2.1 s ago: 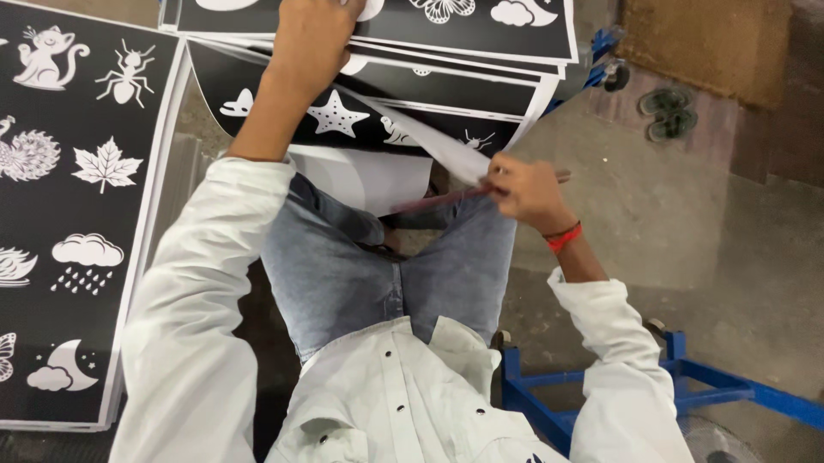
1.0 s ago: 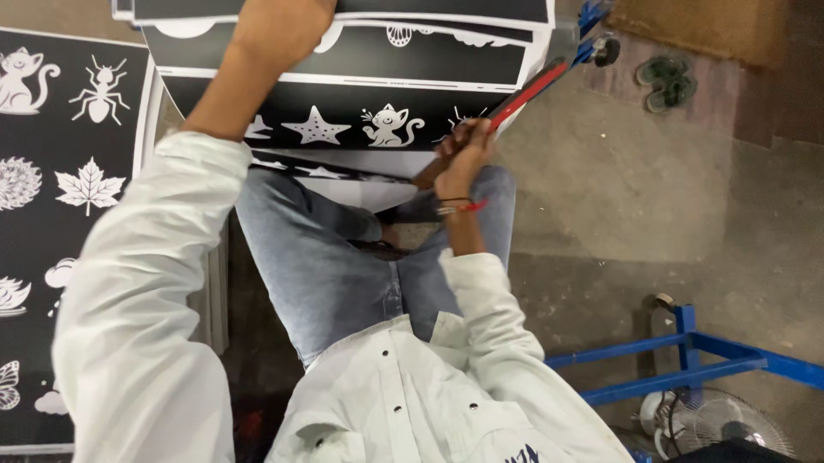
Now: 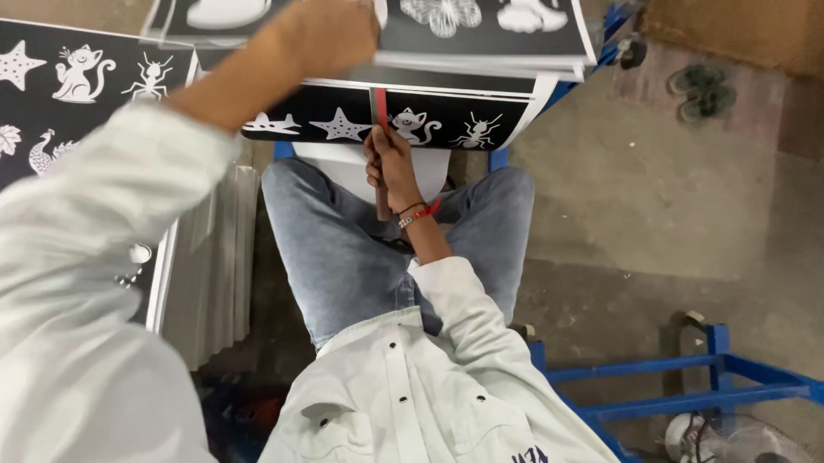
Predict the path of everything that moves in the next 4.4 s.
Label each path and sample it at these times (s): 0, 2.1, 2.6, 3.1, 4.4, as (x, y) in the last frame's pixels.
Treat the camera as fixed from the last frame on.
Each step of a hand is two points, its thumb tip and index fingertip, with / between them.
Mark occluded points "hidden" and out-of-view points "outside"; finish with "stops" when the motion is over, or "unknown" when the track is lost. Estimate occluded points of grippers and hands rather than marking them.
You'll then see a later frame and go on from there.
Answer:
red knife with wooden handle: (380, 144) (527, 114) (340, 119) (414, 113) (418, 124)
bunch of black-and-white printed sheets: (373, 26) hidden (400, 25) hidden (413, 19)
right hand: (376, 123)/(371, 144) (525, 117)/(506, 128) (336, 100)/(334, 122) (418, 105)/(412, 129) (416, 112)/(416, 138)

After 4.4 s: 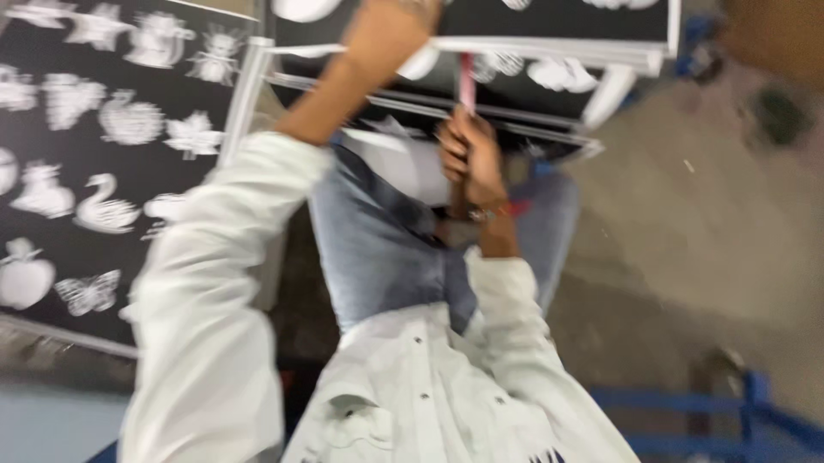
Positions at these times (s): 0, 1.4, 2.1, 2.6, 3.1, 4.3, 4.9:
red knife with wooden handle: (463, 122) (498, 150) (498, 151) (521, 140) (558, 138) (450, 124) (467, 127)
bunch of black-and-white printed sheets: (470, 19) outside outside outside outside (448, 4) (446, 13)
left hand: (415, 28)/(421, 5) (422, 17)/outside (414, 16)/outside (407, 9)/outside (396, 22)/outside (408, 22)/outside (408, 24)/outside
right hand: (463, 110)/(460, 136) (499, 148)/(484, 164) (499, 146)/(484, 166) (517, 147)/(500, 162) (558, 134)/(536, 144) (463, 109)/(447, 121) (481, 116)/(466, 106)

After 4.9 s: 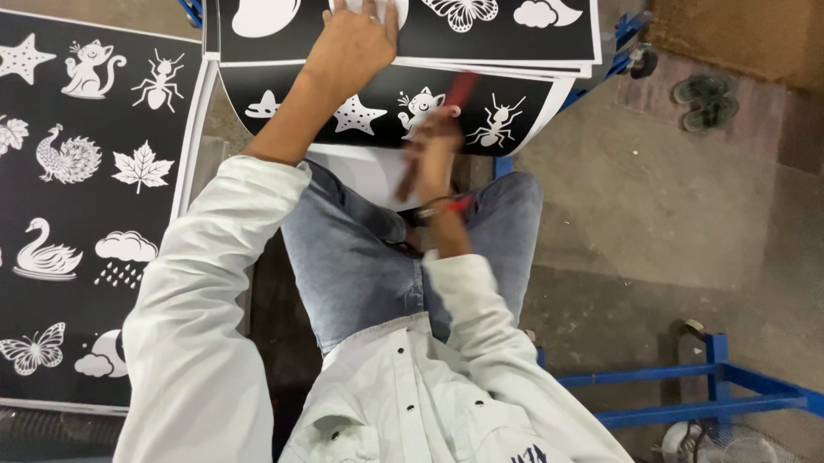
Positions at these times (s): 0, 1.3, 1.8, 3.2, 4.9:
red knife with wooden handle: (438, 132) (535, 135) (406, 152) (413, 152) (448, 147)
bunch of black-and-white printed sheets: (406, 23) outside (396, 21) (397, 34) (399, 1)
left hand: (368, 36)/outside (368, 16)/outside (362, 60)/(374, 17) (363, 69)/(385, 27) (370, 13)/outside
right hand: (451, 121)/(435, 112) (520, 135)/(502, 144) (397, 130)/(398, 157) (396, 141)/(391, 164) (436, 133)/(424, 147)

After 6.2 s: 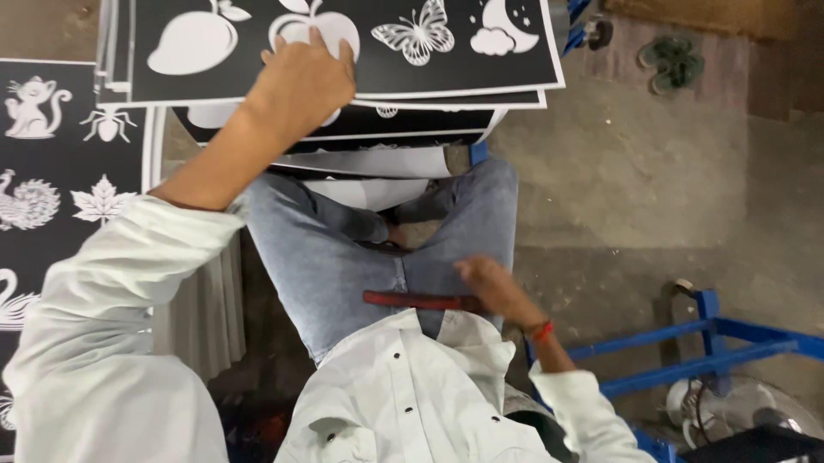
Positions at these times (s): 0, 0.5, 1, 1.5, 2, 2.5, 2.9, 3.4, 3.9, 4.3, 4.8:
bunch of black-and-white printed sheets: (337, 39) (348, 54) (364, 98) (361, 110) (333, 118) (274, 105) (293, 98) (209, 112) (199, 168) (221, 138) (249, 132)
left hand: (323, 77)/(336, 38) (343, 165)/(352, 128) (246, 190)/(214, 173) (210, 213)/(211, 229) (133, 320)/(189, 247) (284, 268)/(293, 257) (330, 274)/(289, 254) (179, 303)/(158, 294) (96, 375)/(78, 359) (73, 378)/(58, 367) (82, 359)/(51, 347)
right hand: (467, 274)/(461, 267) (537, 63)/(507, 86) (516, 187)/(507, 174) (510, 218)/(505, 195) (490, 225)/(490, 208) (371, 236)/(372, 231) (466, 37)/(445, 39) (384, 81)/(376, 76) (327, 287)/(329, 291) (369, 59)/(371, 80) (404, 179)/(404, 173)

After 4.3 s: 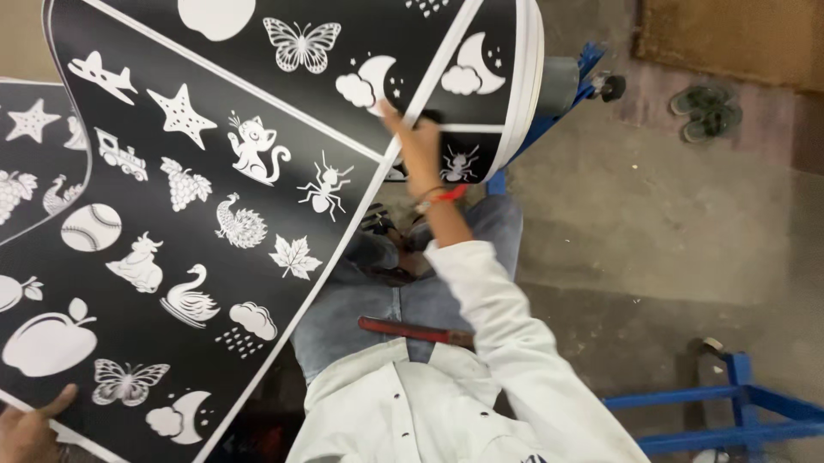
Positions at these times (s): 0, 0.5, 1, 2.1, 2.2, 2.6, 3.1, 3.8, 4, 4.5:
bunch of black-and-white printed sheets: (245, 167) (271, 163) (347, 174) (441, 118) (437, 112) (416, 110) (397, 88) (407, 118) (406, 115) (393, 110)
left hand: (79, 379)/(66, 367) (90, 362)/(64, 347) (98, 379)/(95, 346) (284, 228)/(290, 218) (287, 226)/(290, 217) (270, 158)/(271, 151) (244, 211)/(228, 206) (369, 247)/(382, 236) (343, 247)/(361, 233) (315, 247)/(336, 228)
right hand: (383, 108)/(383, 126) (407, 216)/(408, 211) (658, 128)/(638, 109) outside outside (599, 194)/(591, 155) (351, 252)/(337, 224) (606, 140)/(578, 141) (645, 159)/(617, 155) (593, 199)/(589, 202)

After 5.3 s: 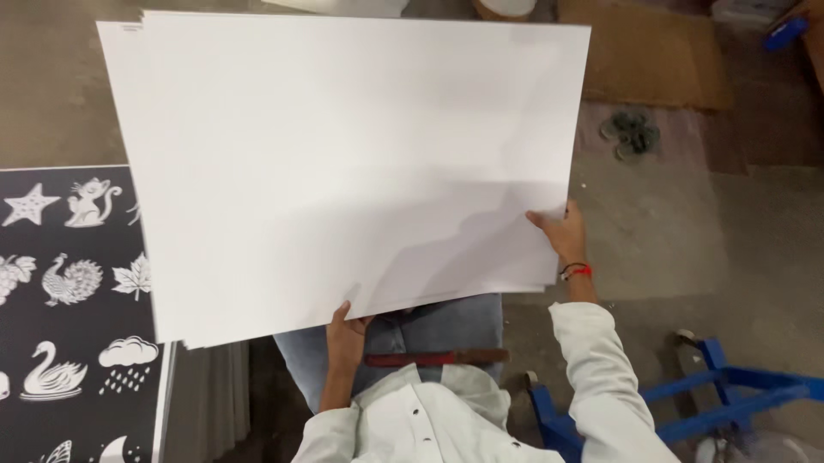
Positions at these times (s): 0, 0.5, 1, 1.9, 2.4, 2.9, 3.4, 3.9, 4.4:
red knife with wooden handle: (435, 358) (432, 348) (493, 344) (594, 291) (577, 138) (480, 242) (363, 370) (361, 386) (361, 386)
bunch of black-and-white printed sheets: (360, 167) (308, 173) (329, 198) (357, 182) (328, 182) (274, 160) (345, 168) (416, 174) (323, 158)
left hand: (342, 298)/(349, 286) (379, 297)/(384, 278) (374, 287)/(398, 257) (326, 260)/(328, 257) (232, 300)/(241, 278) (296, 287)/(291, 281) (346, 283)/(348, 290) (420, 332)/(427, 312) (154, 257)/(138, 242)
right hand: (526, 202)/(555, 185) (458, 362)/(454, 335) (512, 368)/(519, 352) (593, 302)/(610, 288) (574, 137)/(582, 130) (608, 83)/(614, 64) (426, 368)/(426, 342) (605, 264)/(595, 247) (552, 222)/(570, 205)

